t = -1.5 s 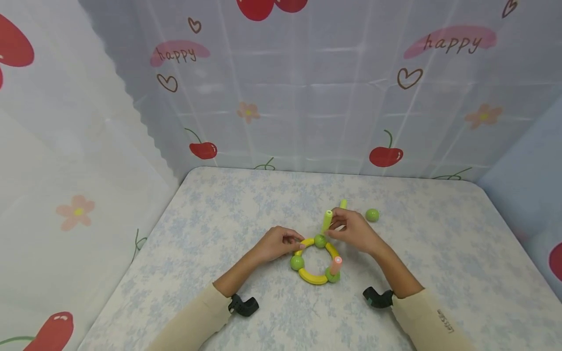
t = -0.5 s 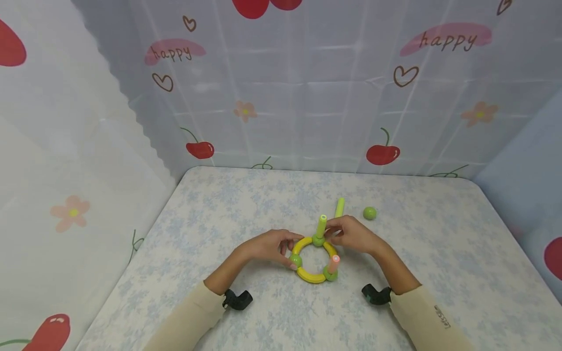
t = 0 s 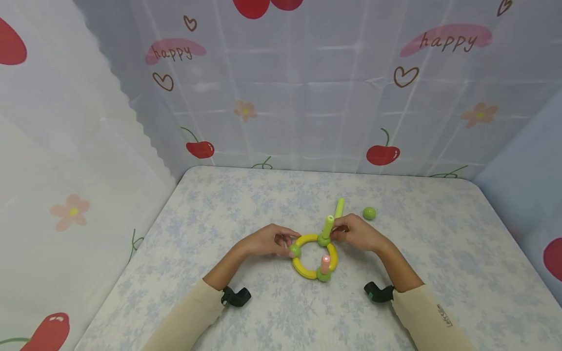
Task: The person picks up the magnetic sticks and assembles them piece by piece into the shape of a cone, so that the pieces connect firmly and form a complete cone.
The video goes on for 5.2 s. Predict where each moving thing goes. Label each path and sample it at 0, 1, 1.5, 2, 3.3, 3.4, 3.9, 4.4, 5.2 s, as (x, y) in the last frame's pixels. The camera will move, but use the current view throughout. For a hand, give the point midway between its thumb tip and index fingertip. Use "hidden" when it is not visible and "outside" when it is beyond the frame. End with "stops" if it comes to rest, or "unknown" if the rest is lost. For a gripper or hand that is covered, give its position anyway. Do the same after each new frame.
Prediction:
pink magnetic stick: (325, 264) (294, 261) (287, 257) (286, 254) (292, 254) stops
light green magnetic stick: (328, 226) (333, 247) (329, 256) (328, 258) (335, 262) stops
light green magnetic stick: (339, 209) (339, 209) (339, 209) (339, 209) (338, 209) (338, 208) (330, 215) (321, 215) (315, 224)
right hand: (333, 236) (334, 251) (334, 258) (337, 244) (343, 204) (343, 204) (334, 213) (324, 218) (317, 230)

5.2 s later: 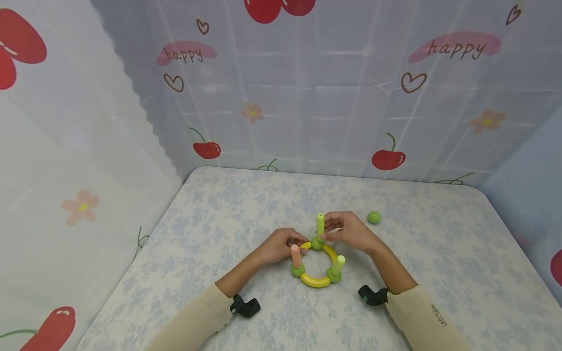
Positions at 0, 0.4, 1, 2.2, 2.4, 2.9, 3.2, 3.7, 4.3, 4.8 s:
green magnetic ball: (374, 217) (374, 217) hidden (369, 217) (362, 217) (346, 212) (336, 211) (327, 216) (327, 215) (324, 221)
left hand: (311, 247) (311, 247) (310, 247) (309, 247) (309, 246) (310, 247) (310, 247) (310, 246) (293, 258) (307, 256)
right hand: (322, 233) (321, 236) (350, 211) (369, 217) (363, 216) (348, 212) (338, 212) (329, 216) (329, 215) (327, 219)

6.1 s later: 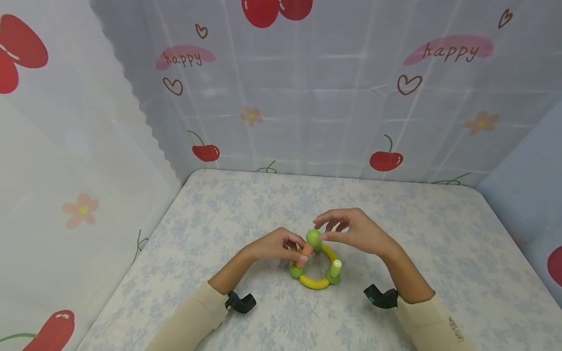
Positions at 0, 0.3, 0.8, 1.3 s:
light green magnetic stick: (335, 268) (335, 268) (329, 264) (326, 259)
right hand: (321, 233) (336, 251) (329, 262) (327, 259)

